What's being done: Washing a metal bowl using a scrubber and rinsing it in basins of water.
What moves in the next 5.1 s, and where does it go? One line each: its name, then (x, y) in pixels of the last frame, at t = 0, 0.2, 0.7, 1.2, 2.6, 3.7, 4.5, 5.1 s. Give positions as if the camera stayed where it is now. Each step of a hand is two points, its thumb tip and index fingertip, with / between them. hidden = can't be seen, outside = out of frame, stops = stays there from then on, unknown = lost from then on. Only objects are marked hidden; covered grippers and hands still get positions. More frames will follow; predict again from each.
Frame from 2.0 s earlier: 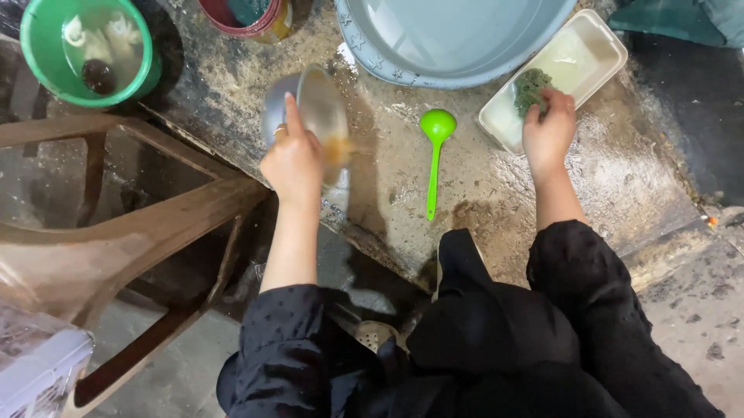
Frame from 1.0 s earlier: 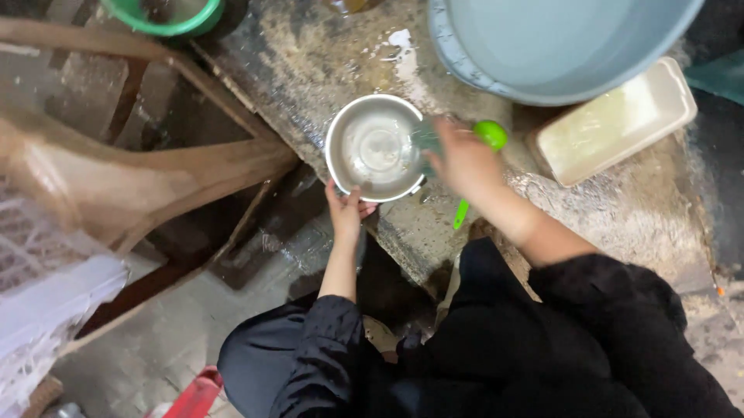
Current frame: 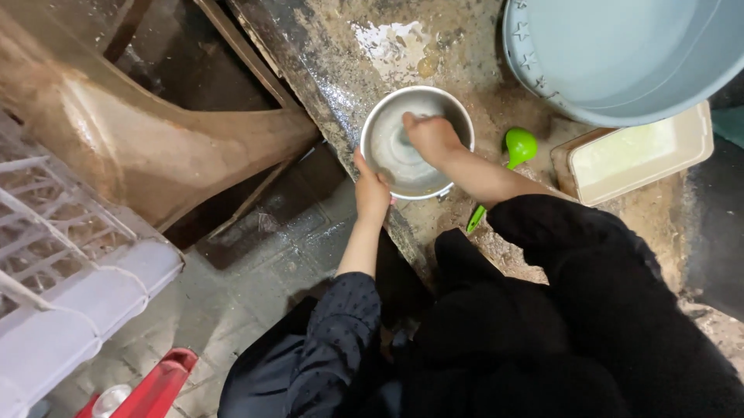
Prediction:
metal bowl: (417, 142) (416, 143) (418, 146) (417, 148) (435, 107) (408, 107) (397, 130) (380, 128)
green scrubber: (412, 131) (394, 141) (387, 160) (411, 181) hidden (388, 147) (421, 112) (381, 151)
left hand: (377, 175)/(359, 148) (380, 175)/(359, 154) (381, 176)/(361, 158) (379, 176)/(359, 159) (388, 151)/(360, 115) (342, 154)/(311, 123) (349, 167)/(322, 136) (325, 166)/(295, 135)
right hand: (410, 128)/(421, 131) (396, 128)/(397, 129) (387, 151)/(389, 151) (415, 169)/(418, 174) (462, 111)/(454, 115) (379, 160)/(367, 142) (409, 132)/(402, 128) (378, 171)/(358, 144)

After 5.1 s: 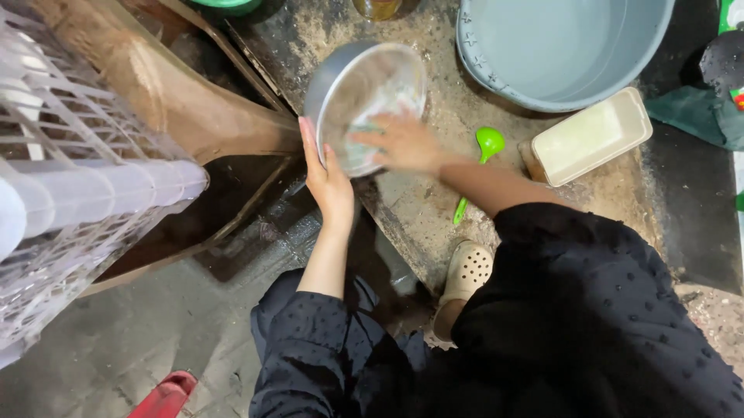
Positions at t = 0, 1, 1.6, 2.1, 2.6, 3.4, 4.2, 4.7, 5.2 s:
metal bowl: (366, 108) (378, 124) (388, 112) (387, 103) (391, 122) (380, 117) (392, 122) (380, 110) (386, 114)
green scrubber: (370, 137) (391, 107) (351, 142) (349, 138) (382, 153) (359, 142) (388, 112) (405, 142) (365, 145)
left hand: (322, 144)/(296, 116) (348, 173)/(319, 125) (365, 172)/(324, 146) (337, 151)/(356, 143) (360, 167)/(322, 137) (370, 172)/(322, 135) (382, 182)/(342, 149) (346, 147)/(329, 143) (336, 149)/(325, 141)
right hand: (369, 155)/(349, 133) (402, 92)/(399, 95) (341, 107)/(349, 102) (342, 120)/(345, 110) (373, 158)/(381, 150) (334, 160)/(344, 132) (379, 82)/(387, 80) (385, 162)/(373, 159) (361, 159)/(352, 135)

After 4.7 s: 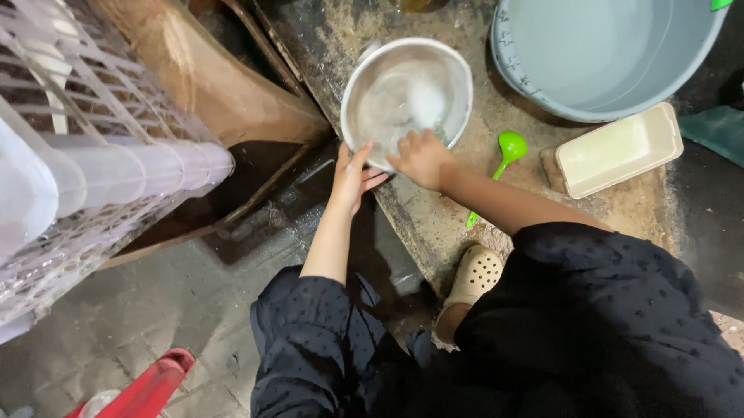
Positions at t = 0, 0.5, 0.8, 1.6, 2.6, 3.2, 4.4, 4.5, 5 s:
metal bowl: (407, 104) (413, 109) (394, 105) (388, 107) (386, 109) (394, 114) (384, 114) (390, 113) (388, 107)
green scrubber: (428, 139) (386, 138) (363, 140) (382, 141) (380, 147) (373, 142) (391, 142) (382, 145) (361, 150)
left hand: (369, 140)/(350, 134) (359, 142)/(347, 132) (346, 150)/(351, 140) (337, 139)/(350, 136) (337, 142)/(336, 140) (347, 146)/(336, 139) (343, 150)/(341, 141) (341, 145)/(340, 142) (331, 148)/(352, 140)
right hand: (405, 158)/(393, 154) (380, 153)/(374, 128) (355, 134)/(362, 109) (386, 156)/(367, 136) (385, 133)/(382, 131) (366, 153)/(372, 141) (423, 112)/(383, 100) (378, 157)/(367, 134) (337, 132)/(348, 124)

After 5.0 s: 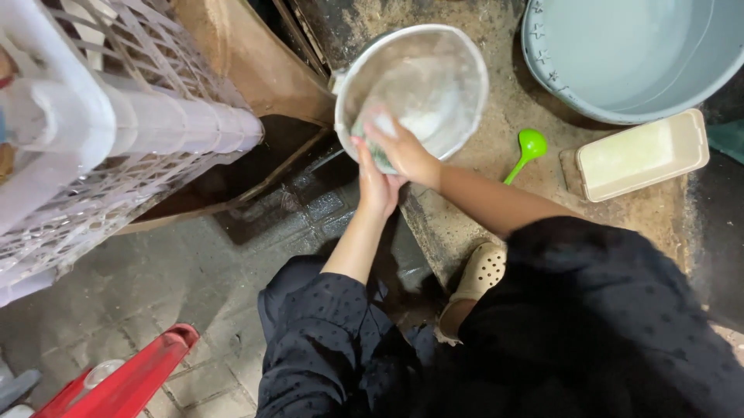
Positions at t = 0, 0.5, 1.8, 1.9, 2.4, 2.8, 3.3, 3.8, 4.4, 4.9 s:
metal bowl: (410, 98) (427, 104) (440, 135) (433, 130) (422, 116) (429, 114) (420, 95) (429, 110) (442, 110) (449, 115)
green scrubber: (380, 139) (386, 121) (401, 137) (409, 161) (387, 153) (394, 152) (378, 142) (408, 133) (491, 60) (489, 55)
left hand: (351, 135)/(371, 129) (371, 142)/(372, 135) (423, 185)/(420, 172) (414, 177)/(399, 151) (410, 172)/(390, 148) (408, 168)/(373, 134) (394, 167)/(358, 131) (398, 159)/(368, 140) (425, 157)/(393, 138) (445, 175)/(452, 157)
right hand: (358, 119)/(369, 113) (376, 123)/(387, 104) (388, 151)/(389, 121) (404, 174)/(398, 157) (388, 156)/(380, 135) (395, 153)/(391, 136) (357, 145)/(374, 127) (388, 151)/(396, 121) (479, 81)/(488, 45) (459, 60)/(475, 45)

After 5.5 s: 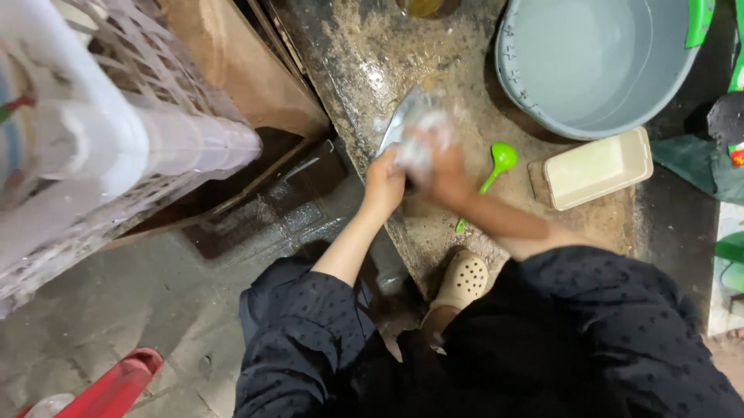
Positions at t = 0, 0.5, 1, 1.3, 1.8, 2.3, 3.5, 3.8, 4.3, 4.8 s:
metal bowl: (416, 130) (415, 136) (415, 122) (396, 115) (410, 106) (428, 123) (385, 95) (388, 78) (402, 78) (416, 80)
green scrubber: (421, 139) (429, 144) (495, 108) (469, 138) (558, 160) (679, 159) stops
large blue basin with green handle: (598, 49) (598, 49) (598, 49) (598, 49) (598, 49) (603, 52) (574, 108) stops
left hand: (411, 154)/(412, 154) (386, 151)/(391, 154) (356, 124)/(373, 117) (364, 124)/(373, 125) (372, 105)/(369, 108) (401, 109)/(388, 111) (359, 104)/(353, 97) (361, 81)/(359, 77) (378, 62)/(380, 79) (383, 66)/(385, 57)
right hand: (409, 136)/(419, 111) (381, 170)/(385, 142) (476, 99)/(474, 96) (430, 156)/(439, 134) (494, 178)/(496, 155) (540, 136)/(541, 127) (551, 122)/(538, 126) (473, 73)/(456, 84) (563, 106)/(548, 108) (484, 76)/(468, 73)

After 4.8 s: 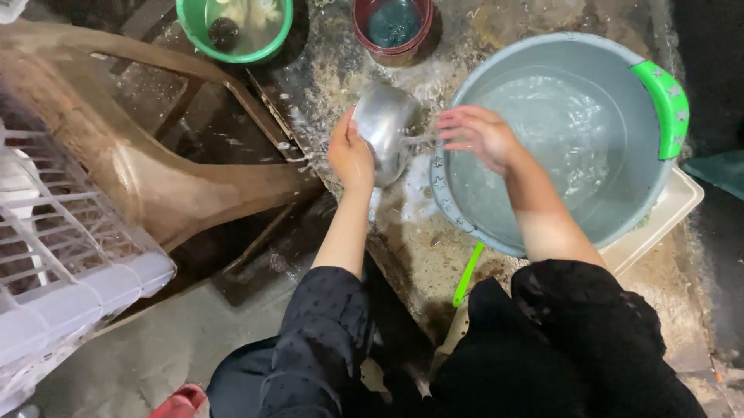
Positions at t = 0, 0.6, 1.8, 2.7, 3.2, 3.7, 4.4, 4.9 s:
metal bowl: (385, 131) (390, 132) (368, 136) (371, 122) (355, 153) (346, 115) (362, 119) (359, 159)
left hand: (349, 124)/(352, 114) (363, 120)/(367, 116) (329, 136)/(338, 117) (378, 115)/(327, 102) (310, 129)/(316, 143) (359, 170)/(362, 171) (354, 177)/(358, 173) (351, 192)/(355, 193)
right hand: (457, 115)/(444, 113) (471, 123)/(433, 120) (527, 126)/(507, 129) (442, 144)/(409, 137) (569, 143)/(557, 148) (470, 116)/(454, 110) (434, 137)/(419, 131) (465, 128)/(445, 145)

